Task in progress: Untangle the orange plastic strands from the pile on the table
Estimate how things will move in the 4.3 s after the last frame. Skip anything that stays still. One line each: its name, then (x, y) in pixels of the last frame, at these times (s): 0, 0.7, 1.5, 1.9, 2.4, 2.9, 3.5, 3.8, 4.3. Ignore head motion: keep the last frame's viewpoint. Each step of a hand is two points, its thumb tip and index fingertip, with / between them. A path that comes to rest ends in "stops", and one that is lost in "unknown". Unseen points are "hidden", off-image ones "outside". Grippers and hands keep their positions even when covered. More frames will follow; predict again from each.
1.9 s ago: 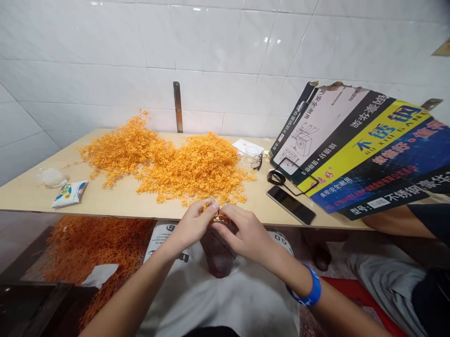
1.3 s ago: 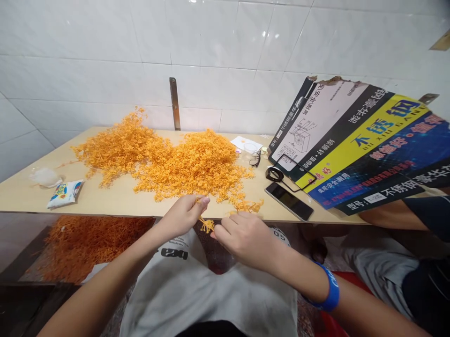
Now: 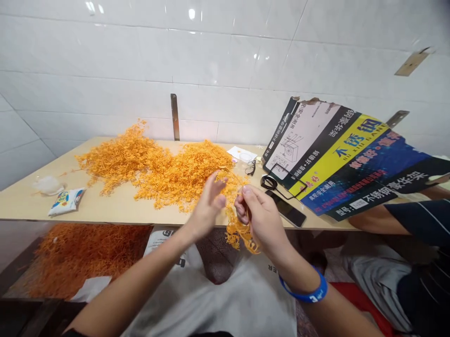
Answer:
orange plastic sprig cluster: (240, 232) (232, 241) (211, 256) (221, 231) (203, 220) (220, 225) (224, 230) (207, 220) (240, 219)
left hand: (217, 184)/(217, 168) (236, 190)/(253, 186) (190, 168)/(198, 176) (185, 163)/(180, 154) (203, 177)/(210, 174) (182, 164)/(183, 159) (218, 209)/(218, 205) (198, 199)/(199, 204) (148, 193)/(145, 201)
right hand: (241, 187)/(240, 205) (231, 203)/(225, 204) (226, 210)/(226, 230) (219, 176)/(219, 193) (212, 177)/(208, 192) (220, 179)/(221, 197) (240, 173)/(242, 188) (245, 169)/(243, 186) (268, 171)/(271, 192)

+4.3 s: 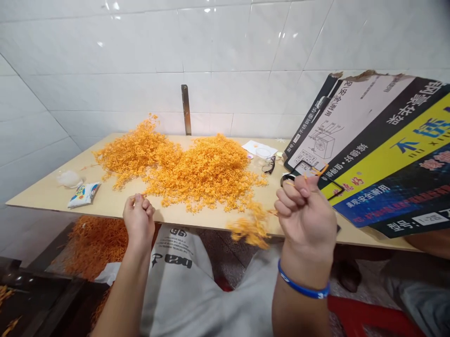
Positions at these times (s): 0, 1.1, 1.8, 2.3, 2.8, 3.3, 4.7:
orange plastic sprig cluster: (252, 227) (247, 228) (203, 225) (199, 227) (182, 222) (202, 230) (200, 244)
left hand: (152, 190)/(149, 199) (239, 222)/(238, 219) (203, 198)/(207, 193) (195, 194)/(211, 192) unknown
right hand: (292, 170)/(295, 197) (267, 174)/(272, 193) (206, 208)/(215, 218) (198, 204)/(203, 217) (214, 192)/(218, 206) (223, 185)/(222, 193) (211, 201)/(221, 216)

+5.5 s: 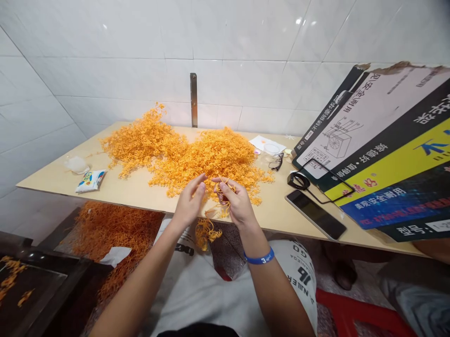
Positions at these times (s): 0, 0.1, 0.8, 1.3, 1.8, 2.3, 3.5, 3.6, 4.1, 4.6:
orange plastic sprig cluster: (207, 230) (205, 234) (212, 237) (201, 239) (202, 259) (219, 247) (202, 251) (207, 253) (198, 248) (202, 263)
left hand: (204, 182)/(207, 174) (217, 190)/(216, 176) (180, 168)/(191, 180) (205, 196)/(203, 174) (205, 189)/(214, 176) (177, 169)/(186, 180) (216, 222)/(223, 225) (217, 226)/(221, 230) (201, 208)/(200, 215) (206, 209)/(214, 198)
right hand: (218, 184)/(213, 183) (213, 186)/(215, 184) (218, 195)/(224, 211) (227, 177)/(227, 192) (203, 201)/(201, 206) (209, 200)/(212, 216) (260, 167)/(253, 179) (263, 167)/(256, 178) (242, 192)/(231, 186) (202, 217)/(215, 233)

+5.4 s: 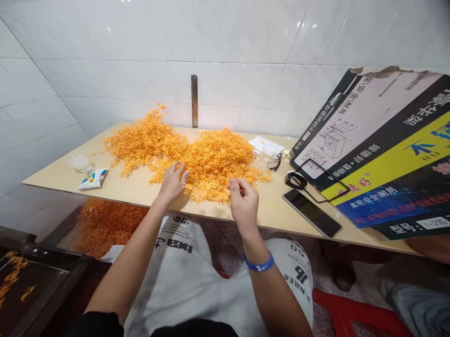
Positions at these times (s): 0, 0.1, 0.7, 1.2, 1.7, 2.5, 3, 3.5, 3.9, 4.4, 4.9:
orange plastic branched stems: hidden hidden hidden hidden (221, 196) (222, 195) (233, 192) (229, 193) (224, 198) (218, 205) (213, 192)
left hand: (188, 171)/(184, 164) (188, 173)/(186, 165) (187, 176)/(189, 166) (210, 178)/(215, 169) (219, 182)/(233, 183) unknown
right hand: (231, 179)/(234, 196) (237, 177)/(239, 194) (248, 177)/(244, 186) (220, 188)/(215, 187) (202, 207)/(202, 185) (214, 190)/(225, 204) (232, 176)/(233, 187) (228, 179)/(220, 185) (219, 185)/(226, 199) (213, 195)/(209, 199) (209, 184)/(214, 201)

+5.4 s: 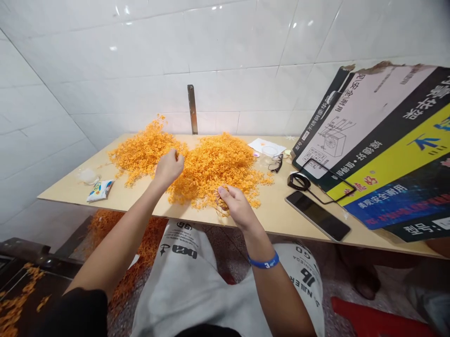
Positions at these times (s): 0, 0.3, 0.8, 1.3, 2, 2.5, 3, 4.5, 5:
orange plastic branched stems: (222, 203) (227, 197) (222, 196) (217, 196) (221, 193) (222, 190) (230, 199) (186, 220) (177, 234)
left hand: (176, 154)/(177, 160) (185, 167)/(190, 164) (224, 189)/(230, 176) (200, 173)/(197, 179) (181, 169)/(184, 165) (212, 181)/(215, 178) (186, 185)/(188, 183) unknown
right hand: (216, 189)/(224, 203) (223, 186)/(217, 190) (216, 191)/(214, 182) (214, 193)/(218, 205) (218, 190)/(217, 186) (222, 185)/(218, 188) (230, 189)/(226, 202) (182, 209)/(184, 213) (173, 214)/(182, 233)

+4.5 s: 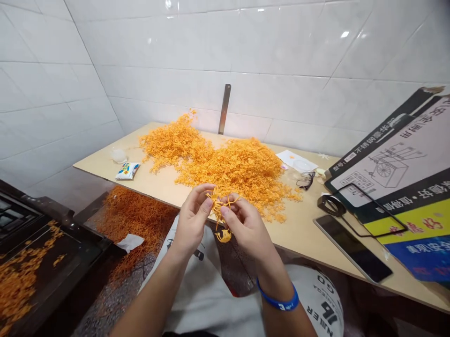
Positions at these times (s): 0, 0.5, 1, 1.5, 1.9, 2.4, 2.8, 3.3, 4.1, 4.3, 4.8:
orange plastic branched stems: (222, 217) (213, 230) (213, 222) (212, 215) (221, 228) (219, 225) (255, 223) (245, 227) (236, 219) (232, 242) (232, 239)
right hand: (220, 205)/(219, 209) (212, 208)/(216, 229) (216, 208)/(214, 217) (209, 213)/(217, 196) (210, 214)/(223, 228) (223, 216)/(226, 231) (258, 192)/(247, 205) (269, 191)/(260, 192) (227, 206)/(230, 201) (227, 208)/(223, 215) (220, 209)/(222, 224)

